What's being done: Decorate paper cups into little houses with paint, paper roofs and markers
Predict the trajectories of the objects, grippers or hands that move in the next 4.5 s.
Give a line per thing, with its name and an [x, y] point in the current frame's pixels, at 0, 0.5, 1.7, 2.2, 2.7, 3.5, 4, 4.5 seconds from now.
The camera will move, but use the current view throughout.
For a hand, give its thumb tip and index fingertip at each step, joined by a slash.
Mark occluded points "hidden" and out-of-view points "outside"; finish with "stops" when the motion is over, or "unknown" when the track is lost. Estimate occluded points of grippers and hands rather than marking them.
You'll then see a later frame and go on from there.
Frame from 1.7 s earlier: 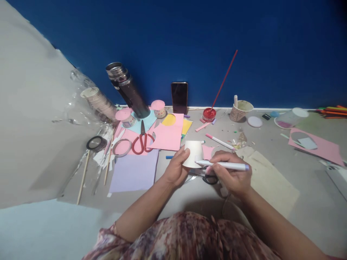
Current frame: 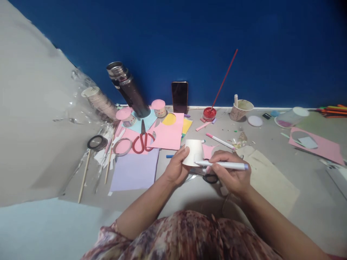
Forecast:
white marker with lavender end: [222, 165] [229, 160] [228, 160] stops
right hand: [212, 164]/[210, 163] [219, 159]/[217, 157] [217, 159]/[214, 157] [217, 158]/[214, 157] [218, 158]/[215, 158] [218, 158]/[215, 158] [218, 162]/[215, 161] [216, 160]/[215, 158]

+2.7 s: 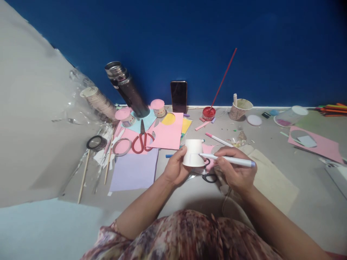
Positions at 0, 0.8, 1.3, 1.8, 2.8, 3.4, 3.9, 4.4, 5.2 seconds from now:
white marker with lavender end: [228, 160] [228, 160] [227, 163] [227, 161] [225, 165] [226, 161] [227, 160] [226, 161] [222, 164]
right hand: [217, 158]/[214, 157] [217, 157]/[215, 157] [217, 161]/[214, 161] [215, 159]/[214, 158] [215, 162]/[212, 163] [215, 160]/[213, 158] [216, 158]/[214, 157] [215, 160]/[213, 158] [211, 163]/[209, 163]

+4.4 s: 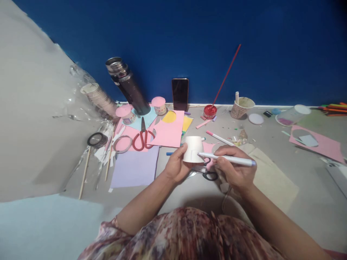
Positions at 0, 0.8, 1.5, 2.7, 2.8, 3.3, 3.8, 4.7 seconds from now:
white paper cup: [194, 149] [193, 150] [208, 155] [212, 146] stops
white marker with lavender end: [227, 159] [223, 162] [240, 136] [227, 165] [225, 170] [224, 173] [251, 150] [244, 133]
blue marker cap: [169, 154] [169, 154] [169, 154] [188, 157] [191, 157] [199, 164] [219, 150] [225, 131]
pink paper sheet with round cutout: [169, 131] [169, 131] [169, 131] [169, 131] [169, 131] [169, 131] [169, 131] [170, 120]
left hand: [188, 142]/[199, 142] [192, 143]/[197, 141] [211, 162]/[204, 144] [189, 161]/[190, 150] [194, 160]/[195, 150] [199, 162]/[198, 164] [189, 155]/[190, 149] [156, 128]/[158, 131]
right hand: [216, 158]/[214, 156] [212, 161]/[210, 160] [235, 131]/[234, 135] [220, 161]/[217, 162] [217, 168]/[214, 167] [217, 173]/[211, 172] [236, 146]/[234, 150] [239, 130]/[237, 131]

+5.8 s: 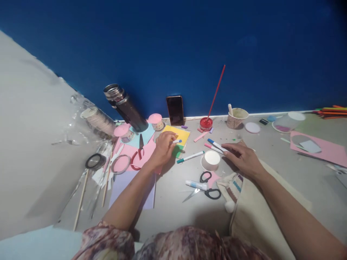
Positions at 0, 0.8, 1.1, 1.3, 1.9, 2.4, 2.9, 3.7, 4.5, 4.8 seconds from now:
white paper cup: [211, 160] [211, 160] [211, 160] [211, 160] [207, 162] [193, 164] stops
white marker with blue end: [176, 142] [221, 174] [224, 177] [284, 142] [255, 149] [236, 166] [221, 185] [220, 183] stops
dark blue marker cap: hidden [201, 184] [201, 187] [181, 172] hidden hidden hidden hidden hidden hidden
left hand: [172, 141]/[175, 141] [209, 185]/[208, 196] [203, 188]/[199, 202] [184, 176]/[183, 175] [201, 155]/[205, 150] [184, 151]/[197, 149] [187, 152]/[196, 151] stops
right hand: [224, 150]/[221, 145] [220, 171]/[218, 172] [222, 171]/[219, 176] [278, 137]/[273, 144] [250, 142]/[245, 147] [223, 162]/[223, 162] [209, 182]/[207, 181] [208, 178]/[206, 180] stops

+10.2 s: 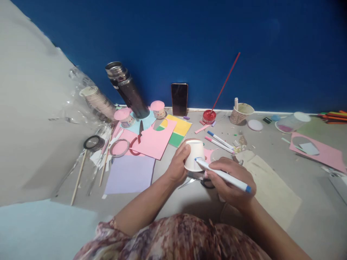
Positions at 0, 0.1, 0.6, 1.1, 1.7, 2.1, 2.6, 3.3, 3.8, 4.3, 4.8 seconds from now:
white marker with blue end: [223, 175] [224, 174] [225, 174] [227, 174] [225, 174] [227, 175] [229, 175] [231, 174] stops
right hand: [210, 168]/[206, 171] [209, 168]/[206, 172] [210, 168]/[207, 172] [211, 166]/[208, 172] [211, 167]/[207, 172] [211, 167]/[209, 172] [213, 167]/[210, 171] [216, 166]/[213, 169] stops

